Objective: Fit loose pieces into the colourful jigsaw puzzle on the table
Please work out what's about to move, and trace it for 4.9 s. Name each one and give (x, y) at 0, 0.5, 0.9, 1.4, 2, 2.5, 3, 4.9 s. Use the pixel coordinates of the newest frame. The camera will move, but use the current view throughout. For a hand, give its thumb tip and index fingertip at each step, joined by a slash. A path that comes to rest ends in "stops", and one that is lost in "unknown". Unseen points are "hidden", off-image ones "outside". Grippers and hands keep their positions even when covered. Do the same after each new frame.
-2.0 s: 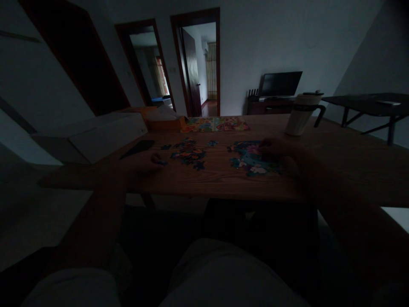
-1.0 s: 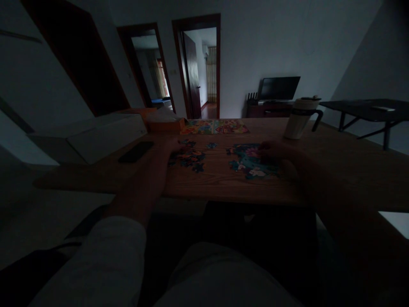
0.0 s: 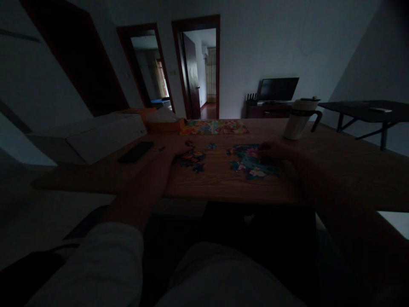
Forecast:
orange and dark jigsaw piece: hidden hidden hidden (210, 152) (216, 152) stops
left hand: (192, 148)/(193, 143) (203, 157)/(202, 147) (204, 160)/(205, 148) (209, 154)/(210, 147) (214, 158)/(216, 145) (218, 153)/(219, 151) (223, 154)/(220, 153) (214, 151)/(215, 147)

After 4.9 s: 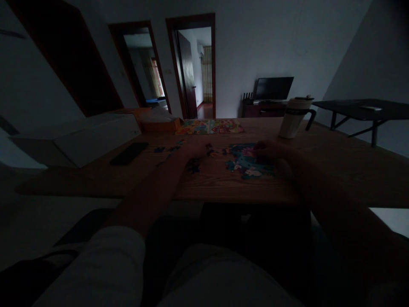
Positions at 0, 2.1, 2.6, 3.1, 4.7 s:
blue and orange jigsaw piece: (181, 141) (181, 141) (186, 143) (182, 131) (184, 138)

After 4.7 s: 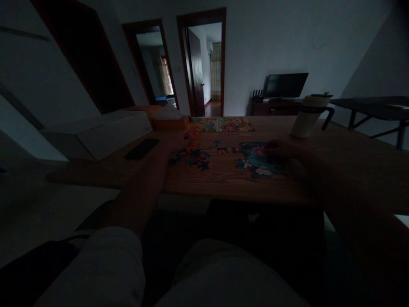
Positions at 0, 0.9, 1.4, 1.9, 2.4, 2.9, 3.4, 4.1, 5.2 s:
blue and orange jigsaw piece: (194, 135) (198, 140) (202, 146) hidden hidden hidden hidden hidden hidden
multicoloured jigsaw piece: hidden hidden hidden hidden hidden (202, 149) (203, 142) (195, 139) (193, 134)
left hand: (196, 139)/(194, 137) (197, 140)/(200, 142) (203, 146)/(204, 145) (210, 149)/(207, 153) (198, 142)/(205, 136) (205, 155)/(207, 145) (205, 144)/(205, 138) (198, 140)/(197, 139) (195, 135)/(195, 132)

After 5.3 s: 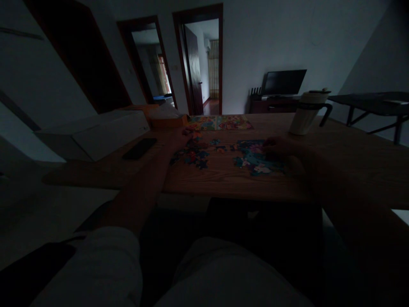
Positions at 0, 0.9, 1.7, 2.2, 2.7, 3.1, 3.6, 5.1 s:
left hand: (193, 134)/(194, 131) (194, 140)/(195, 139) (182, 146)/(182, 141) unknown
right hand: (260, 151)/(262, 151) (261, 150)/(262, 150) (261, 151)/(264, 152) (261, 151)/(262, 151) (261, 151)/(263, 152) (261, 151)/(263, 152) (261, 151)/(263, 151) (247, 166)/(241, 152)

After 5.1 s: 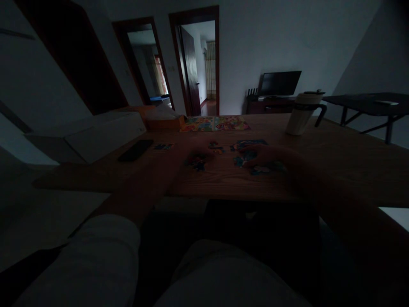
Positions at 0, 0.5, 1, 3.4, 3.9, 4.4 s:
right hand: (244, 167)/(239, 152) (250, 155)/(244, 149) (255, 152)/(252, 153) (263, 133)/(261, 127) unknown

